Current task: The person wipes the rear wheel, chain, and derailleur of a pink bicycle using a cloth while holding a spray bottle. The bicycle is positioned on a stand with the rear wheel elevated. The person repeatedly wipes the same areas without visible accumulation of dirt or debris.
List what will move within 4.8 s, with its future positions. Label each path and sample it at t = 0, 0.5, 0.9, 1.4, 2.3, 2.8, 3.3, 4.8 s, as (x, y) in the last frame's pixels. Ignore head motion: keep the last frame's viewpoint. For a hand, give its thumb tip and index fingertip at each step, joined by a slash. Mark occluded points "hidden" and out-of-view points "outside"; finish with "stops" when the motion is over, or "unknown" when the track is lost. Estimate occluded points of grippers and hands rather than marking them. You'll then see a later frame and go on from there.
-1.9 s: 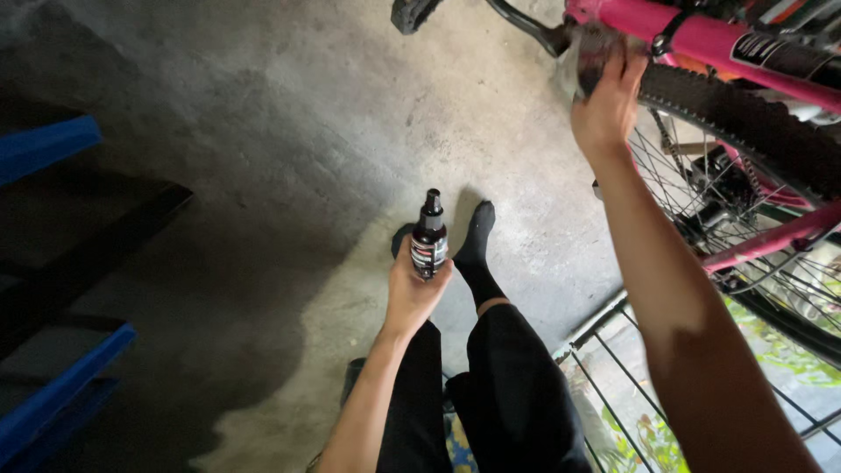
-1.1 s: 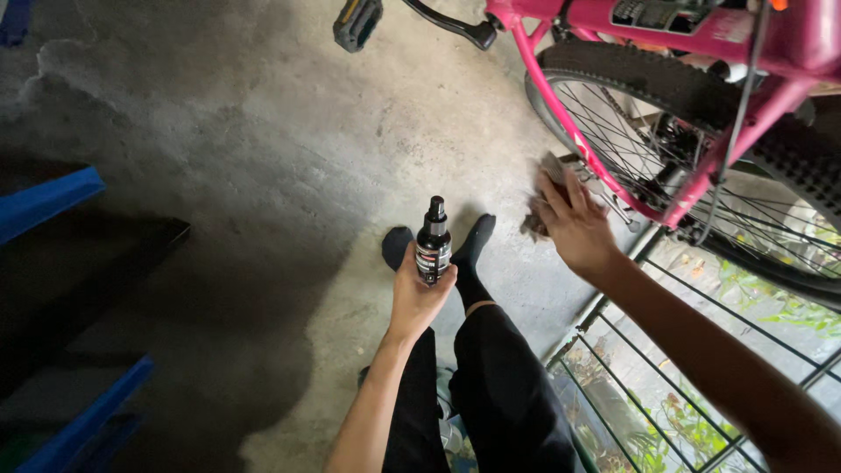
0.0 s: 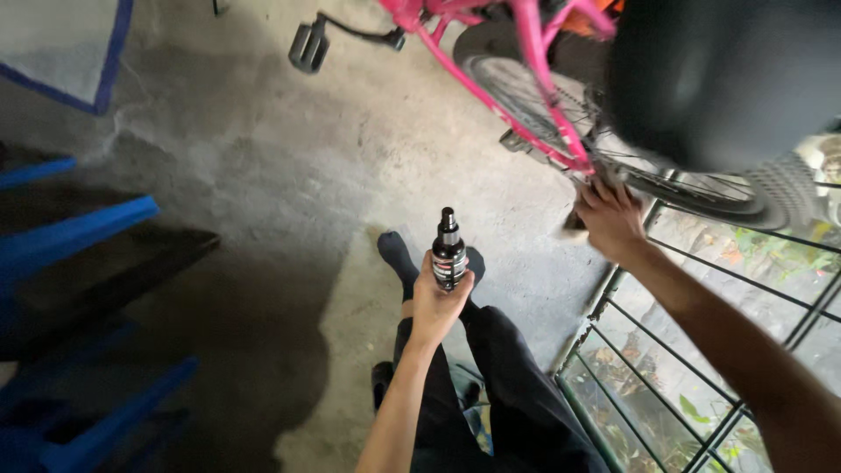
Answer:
black spray bottle: (448, 254) (431, 165) (402, 113) (710, 229) (679, 200) (660, 200) (647, 199) (639, 195)
dirty beige cloth: (591, 200) (693, 17) (612, 94) (668, 251) (611, 207) (636, 228) (659, 174) (641, 150)
left hand: (469, 271)/(456, 255) (481, 192)/(463, 162) (488, 171)/(479, 102) (733, 279)/(745, 247) (695, 234)/(698, 179) (682, 233)/(678, 188) (667, 232)/(659, 190) (659, 227)/(653, 193)
right hand: (599, 220)/(577, 199) (643, 110)/outside (591, 183)/(656, 115) (656, 257)/(688, 256) (646, 182)/(643, 174) (674, 215)/(659, 210) (670, 166)/(661, 155) (644, 177)/(649, 162)

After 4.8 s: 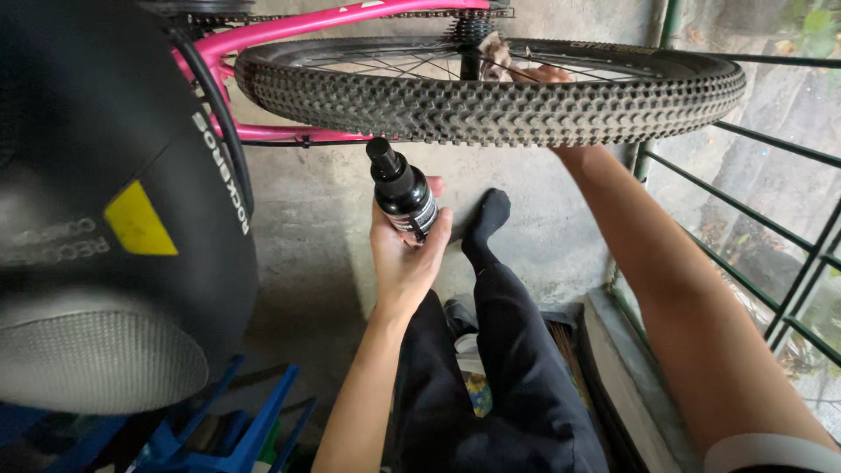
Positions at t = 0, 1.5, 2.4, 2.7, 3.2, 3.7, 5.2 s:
black spray bottle: (402, 193) (410, 198) (415, 200) (429, 206) (432, 213) (426, 214) hidden
dirty beige cloth: (499, 60) hidden hidden (540, 137) (560, 128) hidden (519, 137)
left hand: (447, 213)/(420, 180) (451, 221)/(429, 191) (459, 224)/(441, 194) (462, 232)/(448, 202) (460, 243)/(452, 215) (453, 249)/(443, 216) (377, 257)/(393, 234)
right hand: (520, 89)/(516, 69) (560, 120)/(546, 110) (625, 111)/(614, 90) (572, 108)/(570, 100) (585, 125)/(581, 122) unknown

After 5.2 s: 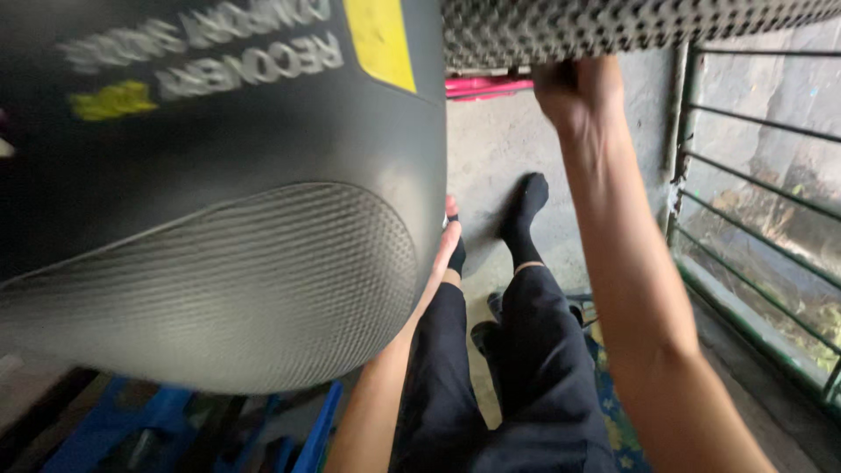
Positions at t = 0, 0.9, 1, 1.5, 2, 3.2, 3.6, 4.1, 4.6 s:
dirty beige cloth: (555, 79) (542, 109) (552, 116) hidden hidden outside outside outside outside
left hand: (434, 228)/(444, 203) (418, 247)/(420, 227) (413, 250)/(415, 230) (384, 314)/(384, 297) (369, 209)/(362, 195) outside outside outside outside
right hand: (577, 33)/(566, 13) (540, 133)/(541, 83) (541, 161)/(541, 118) (409, 165)/(393, 167) (387, 122)/(372, 127) outside outside outside outside

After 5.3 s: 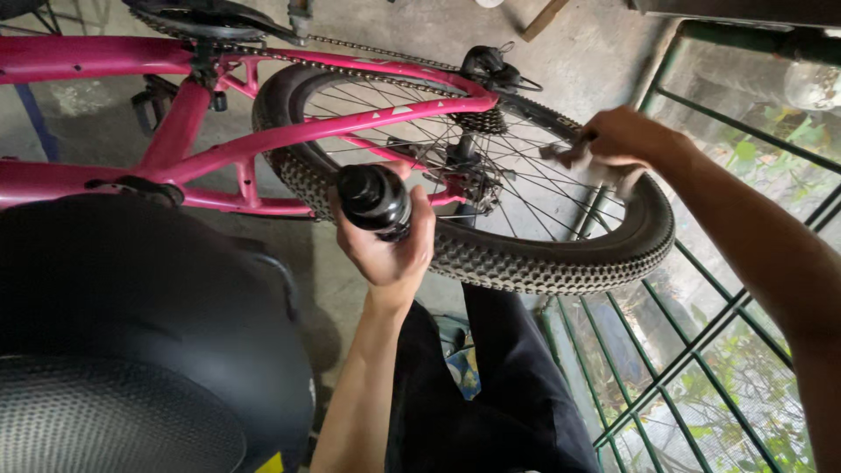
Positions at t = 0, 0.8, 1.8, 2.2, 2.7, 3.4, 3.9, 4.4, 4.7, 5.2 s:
black spray bottle: (374, 201) (371, 194) (370, 191) (377, 193) (381, 197) (385, 192) (376, 184) (360, 167) (361, 167) (369, 175)
dirty beige cloth: (598, 164) (543, 118) (549, 121) (544, 156) (531, 145) (471, 90) (491, 76) (443, 65) (453, 74) (550, 36)
left hand: (422, 189)/(377, 171) (423, 180)/(395, 161) (423, 170)/(388, 146) (423, 177)/(393, 160) (425, 184)/(371, 166) (425, 179)/(375, 161) (411, 170)/(364, 150) (405, 164)/(297, 127) (408, 160)/(313, 126) (411, 166)/(348, 128)
right hand: (581, 155)/(560, 148) (561, 140)/(551, 111) (564, 124)/(557, 114) (544, 151)/(532, 151) (559, 160)/(535, 154) (502, 99)/(466, 80) (510, 84)/(493, 74) (467, 71)/(443, 60) (482, 84)/(441, 80) (551, 59)/(537, 33)

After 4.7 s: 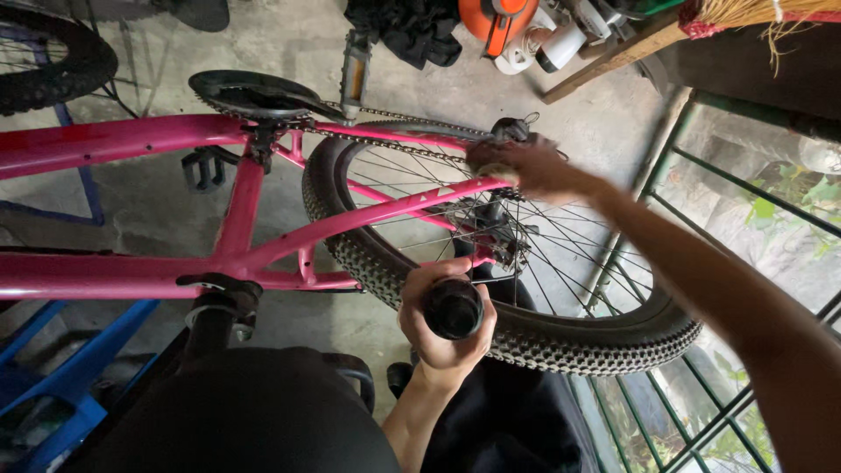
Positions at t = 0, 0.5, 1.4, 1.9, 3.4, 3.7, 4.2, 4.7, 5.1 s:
black spray bottle: (452, 307) (453, 307) (456, 311) (464, 314) (441, 330) (449, 342) (442, 334) (457, 326) (453, 323)
dirty beige cloth: (497, 160) (588, 125) (555, 135) (571, 130) (433, 198) (490, 160) (412, 140) (500, 165) (590, 203)
left hand: (485, 287)/(421, 288) (484, 287)/(443, 277) (486, 285)/(423, 302) (490, 290)/(435, 299) (483, 306)/(445, 292) (482, 312)/(409, 350) (481, 303)/(397, 339) (485, 301)/(419, 328) (493, 297)/(463, 286)
right hand: (525, 170)/(485, 165) (589, 147)/(574, 121) (563, 128)/(569, 125) (582, 152)/(567, 142) (481, 217)/(442, 209) (506, 168)/(488, 150) (438, 159)/(417, 145) (539, 183)/(504, 166) (611, 215)/(584, 202)

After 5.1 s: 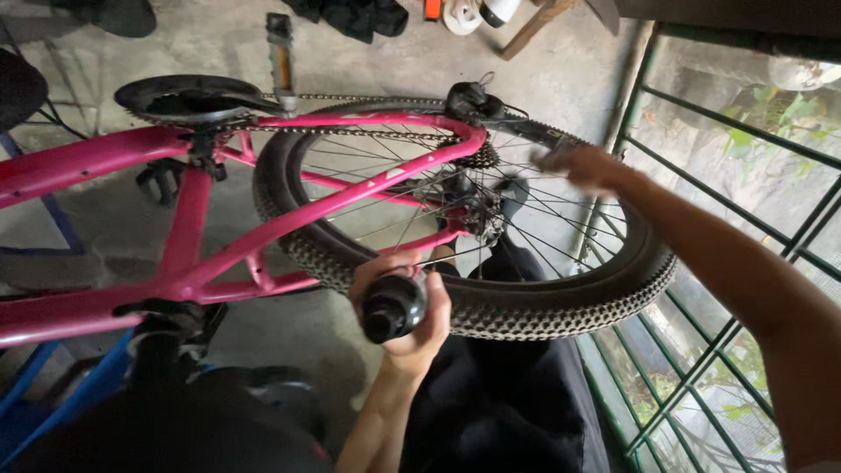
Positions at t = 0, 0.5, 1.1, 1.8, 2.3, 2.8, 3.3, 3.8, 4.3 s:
black spray bottle: (393, 305) (410, 274) (418, 265) (410, 261) (422, 260) (390, 308) (354, 346) (345, 299) (350, 286)
dirty beige cloth: (555, 160) (588, 139) (518, 134) (596, 143) (639, 209) (540, 332) (523, 258) (453, 231) (456, 247)
left hand: (435, 272)/(396, 266) (458, 261)/(432, 242) (462, 242)/(429, 224) (461, 248)/(429, 232) (465, 255)/(417, 247) (434, 293)/(385, 293) (397, 319)/(354, 322) (389, 285)/(344, 282) (390, 275)/(344, 271)
right hand: (577, 170)/(550, 161) (610, 153)/(588, 125) (523, 135)/(507, 132) (598, 153)/(577, 142) (673, 227)/(652, 229) (572, 331)/(515, 322) (521, 271)/(493, 261) (491, 244)/(443, 228) (492, 247)/(458, 236)

